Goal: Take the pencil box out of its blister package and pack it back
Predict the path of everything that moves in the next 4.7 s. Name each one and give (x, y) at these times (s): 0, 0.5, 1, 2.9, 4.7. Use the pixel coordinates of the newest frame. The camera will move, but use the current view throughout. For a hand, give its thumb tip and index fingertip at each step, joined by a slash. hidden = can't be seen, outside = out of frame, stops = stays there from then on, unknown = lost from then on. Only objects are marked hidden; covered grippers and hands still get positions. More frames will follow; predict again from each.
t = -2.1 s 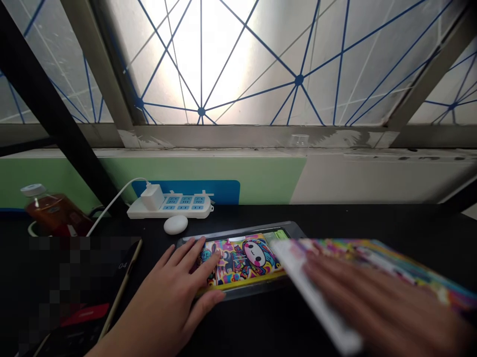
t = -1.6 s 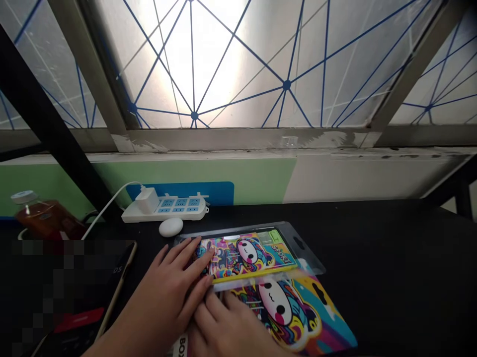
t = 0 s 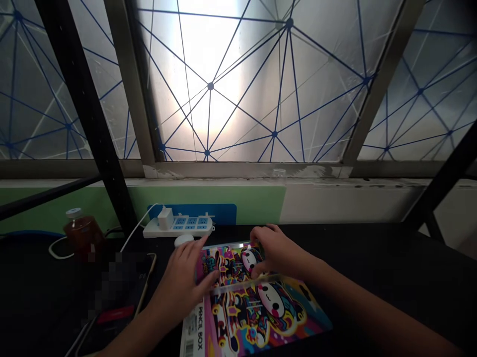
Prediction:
colorful cartoon pencil box: (237, 265) (255, 315) (255, 349) (269, 345) (270, 332)
left hand: (211, 266)/(210, 239) (206, 325)/(227, 308) outside/(207, 329) outside/(194, 306) unknown
right hand: (249, 276)/(253, 248) (298, 313)/(282, 294) outside (255, 318)/(254, 316) (339, 355)/(330, 308)

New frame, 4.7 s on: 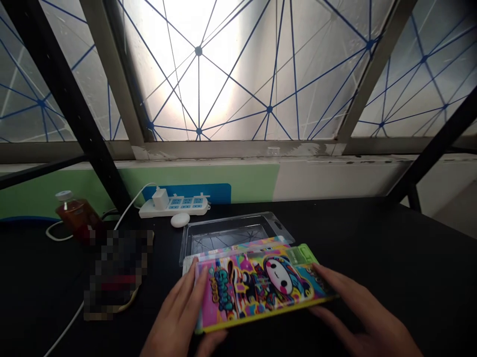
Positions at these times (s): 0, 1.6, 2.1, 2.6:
colorful cartoon pencil box: (261, 288) (226, 237) (222, 237) (224, 254)
printed cardboard backing card: (247, 268) hidden hidden (324, 260)
clear plastic blister tray: (234, 236) (234, 236) (225, 234) (228, 251)

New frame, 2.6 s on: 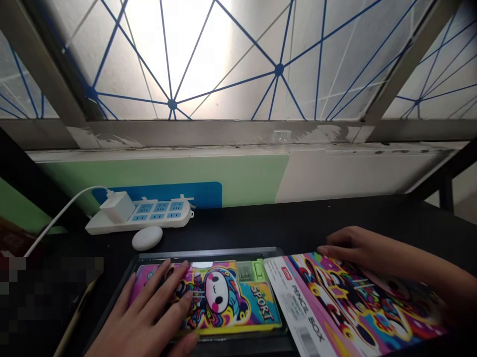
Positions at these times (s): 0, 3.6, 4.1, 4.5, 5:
colorful cartoon pencil box: (207, 297) hidden (230, 273) (240, 273) (243, 281)
printed cardboard backing card: (358, 302) (238, 274) (242, 290) (249, 304) (244, 268)
clear plastic blister tray: (212, 299) hidden (234, 269) (243, 272) (246, 280)
left hand: (185, 330)/(194, 297) (143, 272)/(140, 252) (138, 292)/(149, 259) unknown

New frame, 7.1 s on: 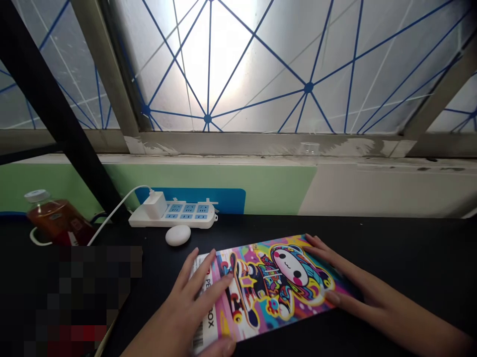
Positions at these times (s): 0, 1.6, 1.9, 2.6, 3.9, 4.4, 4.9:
printed cardboard backing card: (268, 286) hidden (228, 333) hidden hidden hidden outside
clear plastic blister tray: hidden hidden hidden (275, 291) (258, 282) (262, 273) (254, 275)
left hand: (231, 339)/(231, 275) (199, 261)/(193, 278) (213, 286)/(220, 272) (217, 307)/(229, 267) (216, 307)/(221, 271) (221, 319)/(224, 268) (227, 329)/(227, 272)

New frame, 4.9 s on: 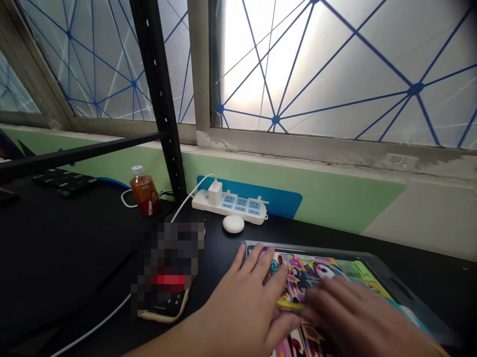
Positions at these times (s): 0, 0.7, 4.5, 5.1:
colorful cartoon pencil box: (320, 280) (315, 281) outside outside
left hand: (303, 323)/(291, 271) (298, 322)/(285, 256) outside/(330, 314) outside/(299, 311)
right hand: (315, 314)/(309, 296) (326, 296)/(307, 256) unknown

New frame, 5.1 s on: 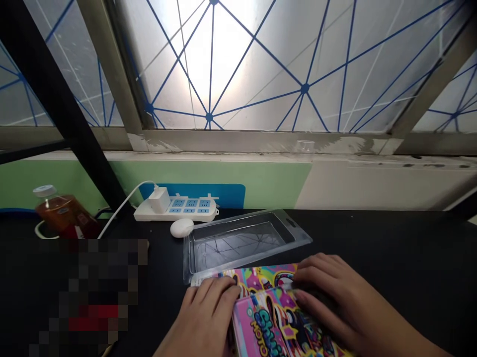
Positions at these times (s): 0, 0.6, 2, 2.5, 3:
colorful cartoon pencil box: (294, 325) (301, 323) (298, 313) (291, 308) (289, 294)
left hand: outside/(241, 292) (229, 328)/(242, 274) (229, 310)/(220, 248) (242, 298)/(230, 244) (233, 323)/(214, 247)

